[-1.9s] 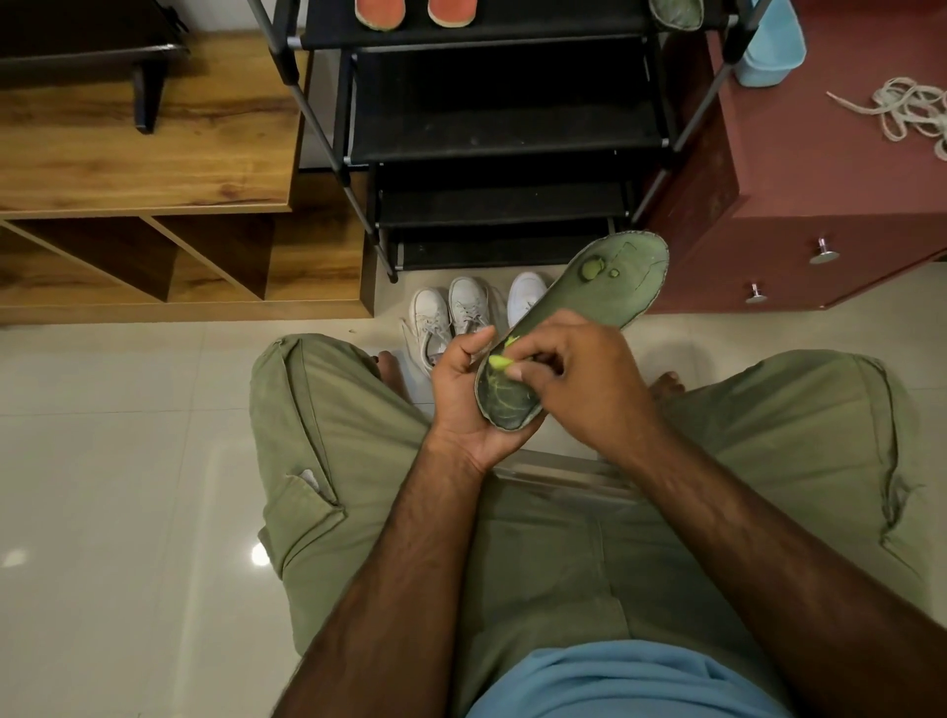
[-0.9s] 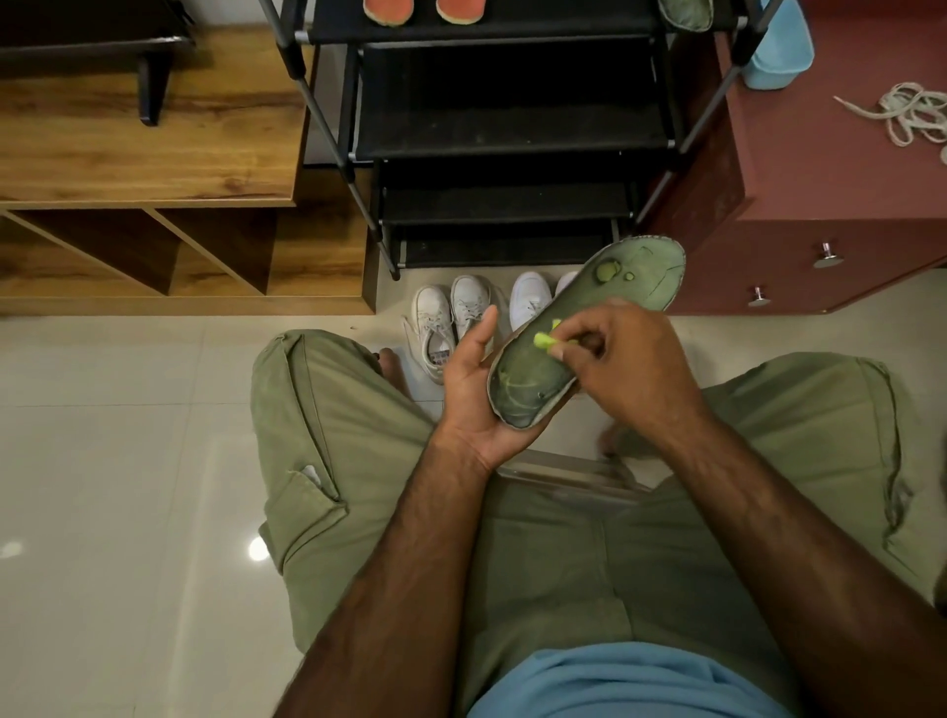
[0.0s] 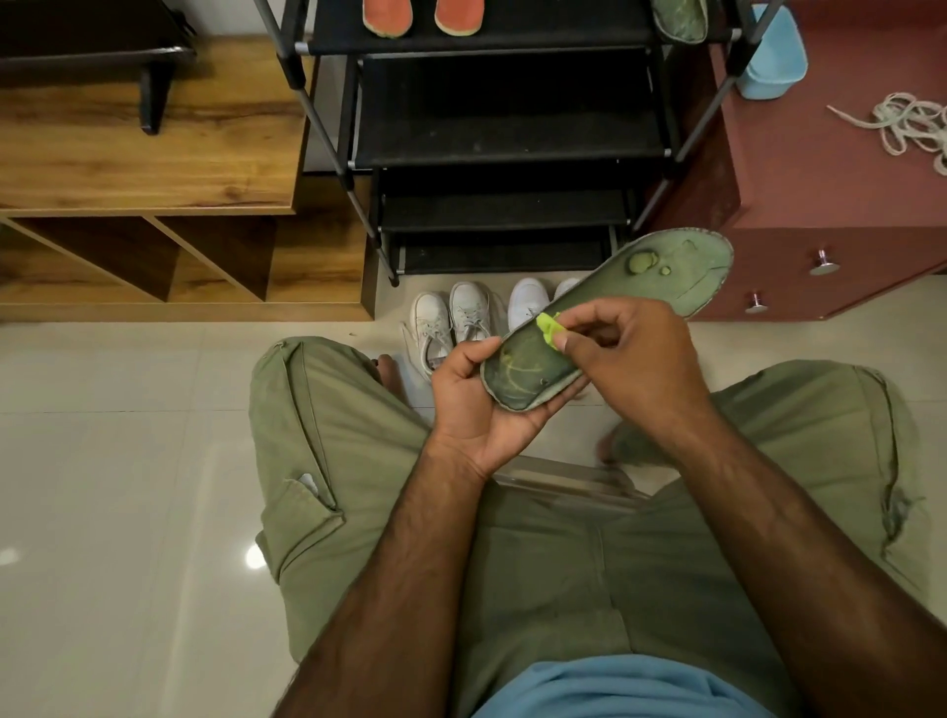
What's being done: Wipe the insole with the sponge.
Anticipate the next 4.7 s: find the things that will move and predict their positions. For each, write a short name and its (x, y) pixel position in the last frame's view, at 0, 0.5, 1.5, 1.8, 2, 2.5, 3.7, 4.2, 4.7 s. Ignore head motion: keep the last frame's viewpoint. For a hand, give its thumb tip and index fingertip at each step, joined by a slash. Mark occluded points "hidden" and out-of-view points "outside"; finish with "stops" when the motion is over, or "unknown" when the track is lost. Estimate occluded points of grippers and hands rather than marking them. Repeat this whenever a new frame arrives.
green insole with round marks: (599, 296) (609, 305) (613, 310) (609, 306) (606, 306) (588, 310) (568, 309) (562, 306) (558, 304)
small yellow-green sponge: (550, 329) (499, 341) (502, 343) (504, 340) (510, 350) (494, 370) (508, 365) (518, 369) (490, 377)
left hand: (513, 344)/(566, 331) (497, 322)/(547, 321) (492, 320)/(563, 333) (491, 322)/(561, 333) (491, 324)/(560, 335) (504, 327)/(550, 350) (497, 333)/(528, 339) (491, 334)/(523, 337) (483, 324)/(535, 336)
right hand: (554, 331)/(552, 323) (505, 349)/(502, 339) (508, 352)/(506, 347) (507, 349)/(506, 343) (512, 348)/(510, 345) (495, 374)/(490, 366) (523, 366)/(497, 356) (536, 366)/(510, 354) (501, 371)/(481, 356)

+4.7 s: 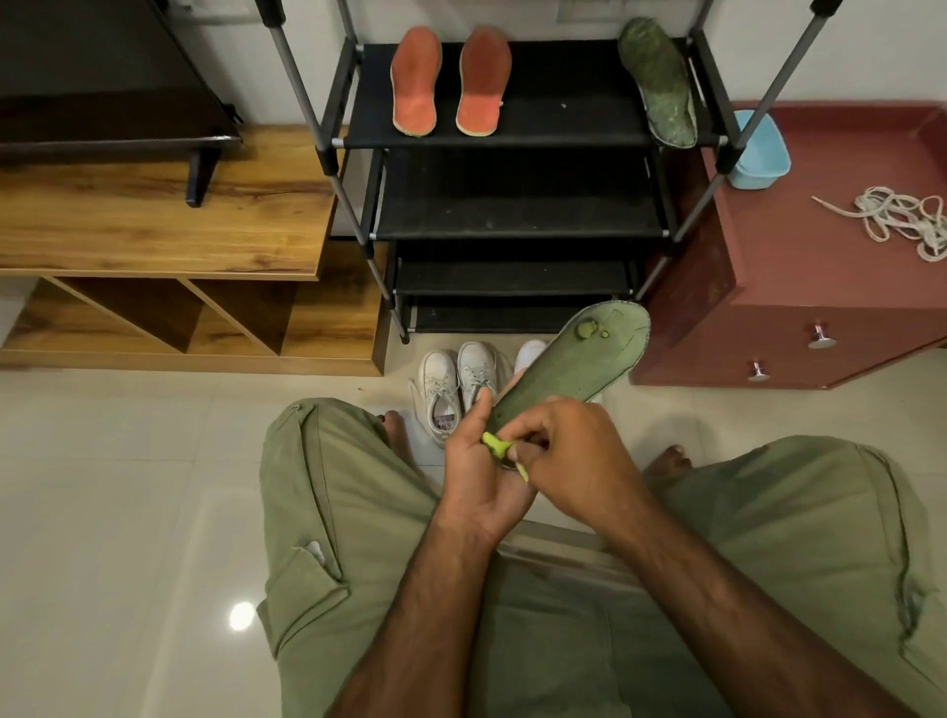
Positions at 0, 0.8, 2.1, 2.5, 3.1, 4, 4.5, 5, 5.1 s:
green insole with round marks: (565, 376) (576, 258) (567, 84) stops
green insole with yellow and blue streaks: (658, 81) (658, 81) (666, 72) (683, 64) (613, 316) (580, 283) (631, 339) (627, 339) (614, 351)
small yellow-green sponge: (499, 447) (568, 322) (634, 163) (657, 123) (637, 385) (605, 256) (570, 335) (566, 336) (565, 345)
left hand: (493, 394)/(543, 405) (522, 326)/(549, 304) (543, 138)/(549, 130) (567, 166)/(581, 163) (613, 301)/(620, 268) (510, 240)/(595, 222) (508, 308)/(548, 318) (528, 363)/(562, 310) (517, 379)/(561, 329)
right hand: (510, 441)/(491, 426) (569, 322)/(565, 305) (651, 165)/(635, 165) (681, 132)/(671, 130) (636, 381)/(639, 358) (599, 272)/(593, 241) (590, 339)/(548, 323) (586, 349)/(553, 321) (590, 372)/(552, 324)

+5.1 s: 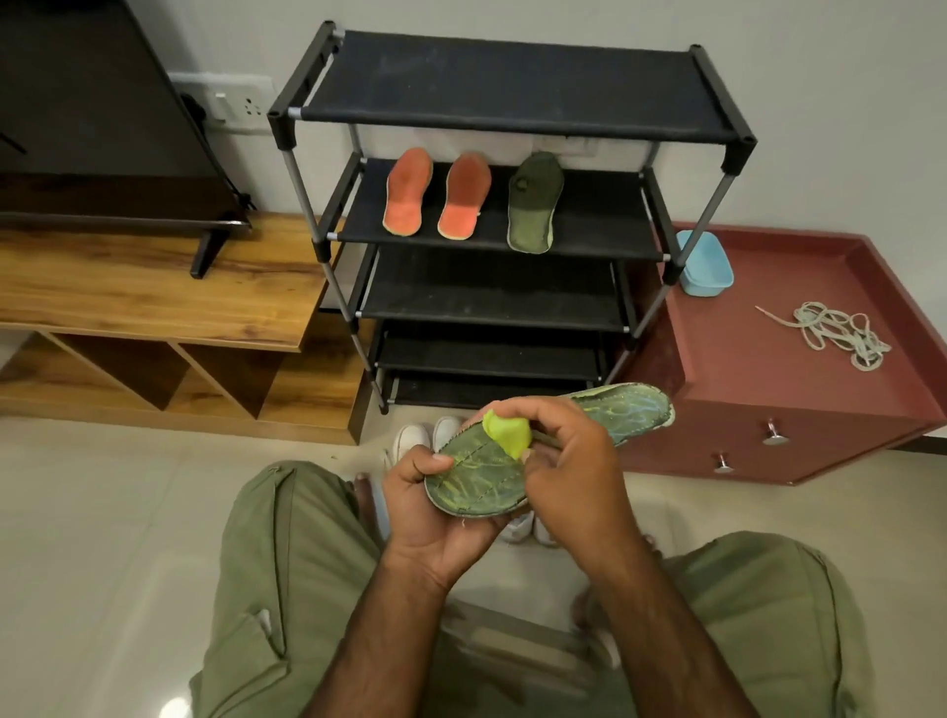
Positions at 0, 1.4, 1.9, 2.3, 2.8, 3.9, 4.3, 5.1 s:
green insole with yellow and blue streaks: (550, 441) (526, 458) (528, 459) (522, 461) (529, 471) (525, 471) (534, 473) (524, 465)
small yellow-green sponge: (507, 432) (463, 487) (468, 478) (435, 498) (453, 472) (434, 496) (466, 460) (455, 462)
left hand: (459, 462)/(505, 417) (450, 488)/(493, 434) (445, 463)/(491, 437) (450, 463)/(490, 446) (453, 464)/(492, 448) (447, 466)/(489, 451) (453, 467)/(495, 454) (447, 459)/(491, 451)
right hand: (532, 459)/(494, 413) (478, 484)/(460, 459) (474, 479)/(471, 460) (442, 505)/(433, 484) (456, 480)/(453, 463) (441, 501)/(434, 484) (469, 467)/(468, 453) (461, 466)/(459, 453)

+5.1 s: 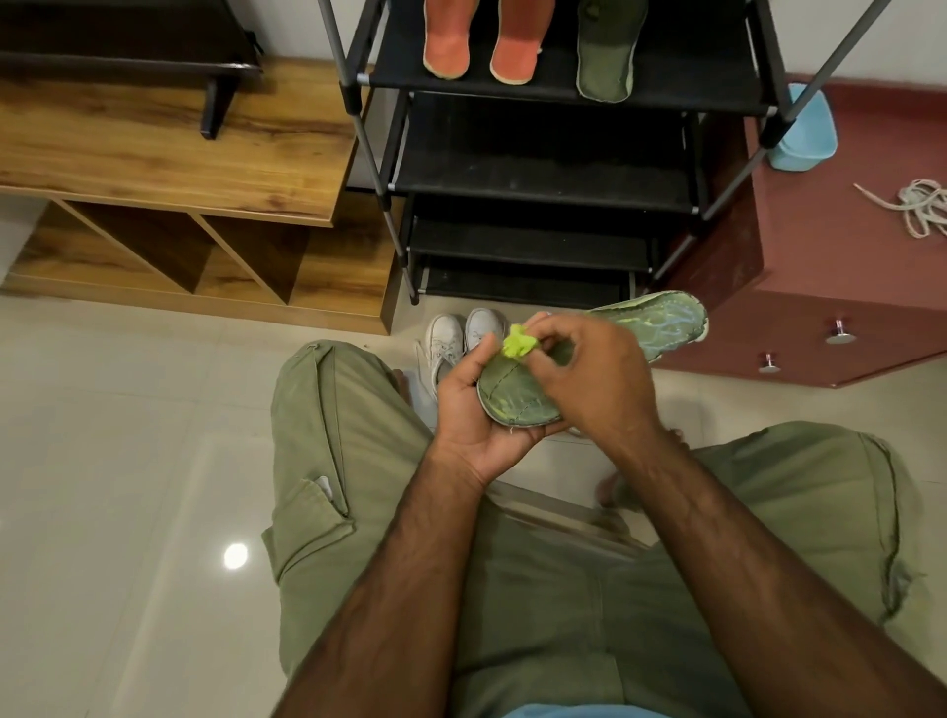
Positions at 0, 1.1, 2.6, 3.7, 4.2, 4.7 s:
green insole with yellow and blue streaks: (592, 348) (589, 351) (555, 302) (570, 309) (579, 311) (582, 316)
small yellow-green sponge: (518, 342) (516, 342) (503, 367) (526, 375) (525, 356) (508, 371)
left hand: (509, 338)/(552, 333) (505, 335)/(556, 336) (491, 337)/(526, 315) (502, 350)/(547, 333) (498, 339)/(553, 339) (504, 346)/(556, 355)
right hand: (524, 346)/(523, 332) (525, 353)/(520, 336) (503, 376)/(508, 367) (535, 380)/(531, 368) (533, 362)/(529, 344) (512, 374)/(508, 359)

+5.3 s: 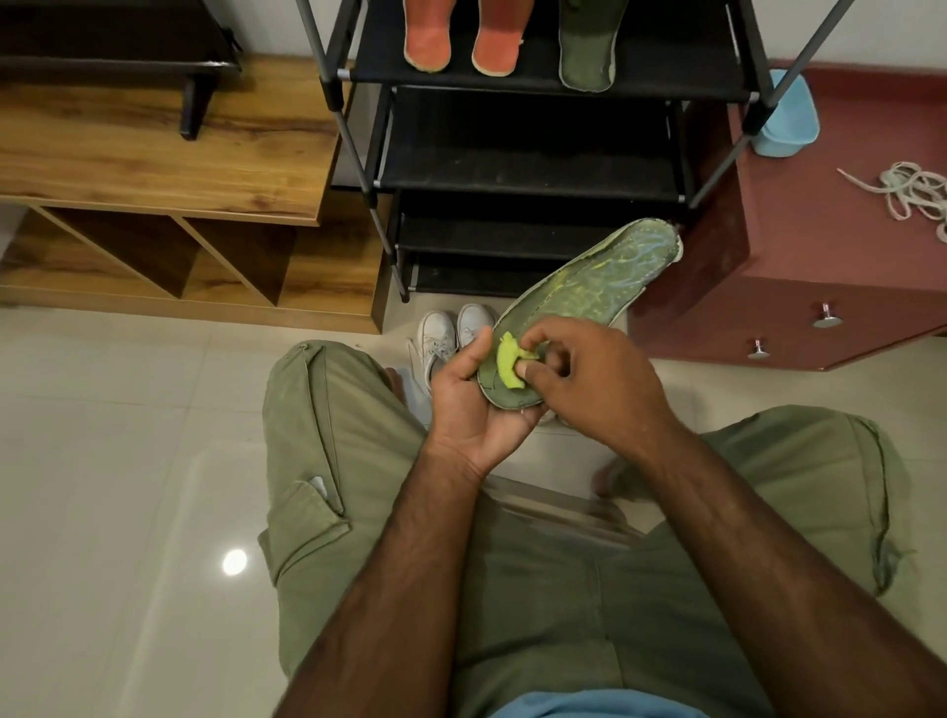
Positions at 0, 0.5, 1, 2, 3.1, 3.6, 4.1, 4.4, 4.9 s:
green insole with yellow and blue streaks: (577, 301) (572, 303) (579, 309) (576, 309) (579, 308) (577, 307) (589, 292) (580, 314) (542, 385)
small yellow-green sponge: (512, 360) (516, 356) (508, 356) (529, 378) (514, 351) (529, 374) (557, 317) (563, 317) (532, 326)
left hand: (495, 336)/(544, 339) (503, 340)/(540, 342) (498, 335)/(553, 340) (505, 345)/(553, 340) (504, 338)/(553, 343) (501, 338)/(549, 333) (539, 347)/(533, 313) (476, 322)/(504, 313) (459, 310)/(525, 308)
right hand: (518, 364)/(521, 345) (507, 364)/(518, 346) (504, 356)/(506, 346) (530, 380)/(535, 373) (511, 353)/(512, 345) (525, 376)/(533, 368) (552, 317)/(562, 314) (559, 312)/(569, 317) (528, 323)/(537, 323)

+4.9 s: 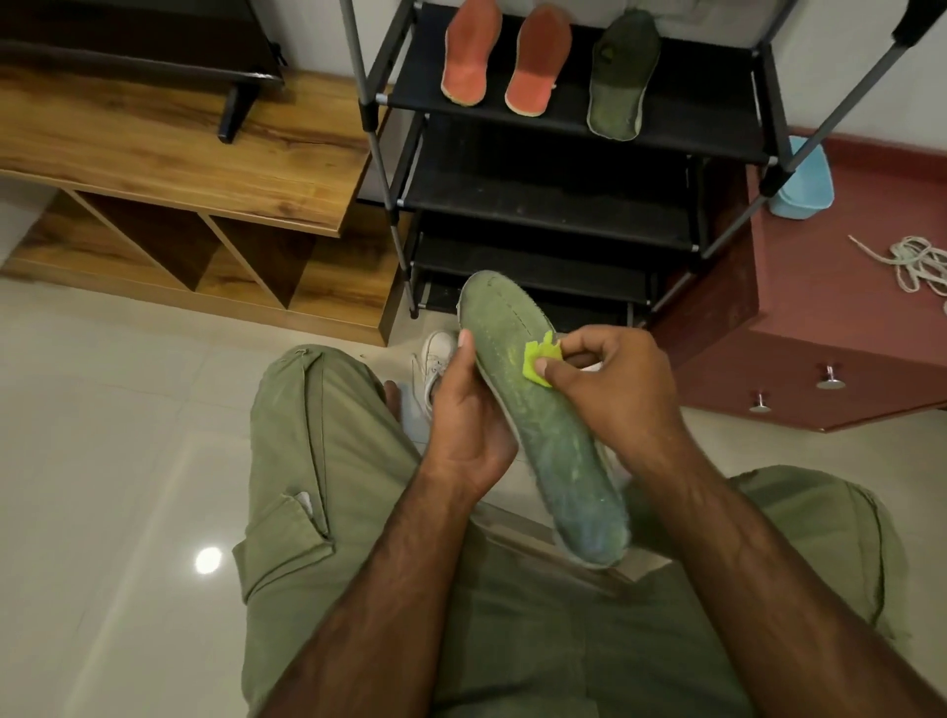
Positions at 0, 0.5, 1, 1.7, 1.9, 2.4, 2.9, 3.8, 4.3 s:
green insole with yellow and blue streaks: (543, 419) (525, 422) (525, 413) (531, 413) (528, 424) (539, 430) (537, 431) (522, 440) (508, 398)
small yellow-green sponge: (540, 360) (505, 355) (520, 338) (533, 329) (501, 359) (499, 347) (523, 326) (559, 338) (584, 357)
left hand: (469, 336)/(535, 340) (478, 340)/(538, 345) (472, 339)/(536, 341) (479, 340)/(544, 342) (480, 345)/(543, 346) (483, 348)/(538, 354) (494, 344)/(559, 352) (501, 350)/(566, 373) (494, 352)/(557, 363)
right hand: (536, 356)/(545, 358) (499, 348)/(507, 344) (516, 341)/(521, 337) (529, 330)/(535, 322) (503, 355)/(506, 352) (495, 347)/(498, 343) (521, 324)/(524, 323) (554, 340)/(558, 331) (582, 354)/(583, 349)

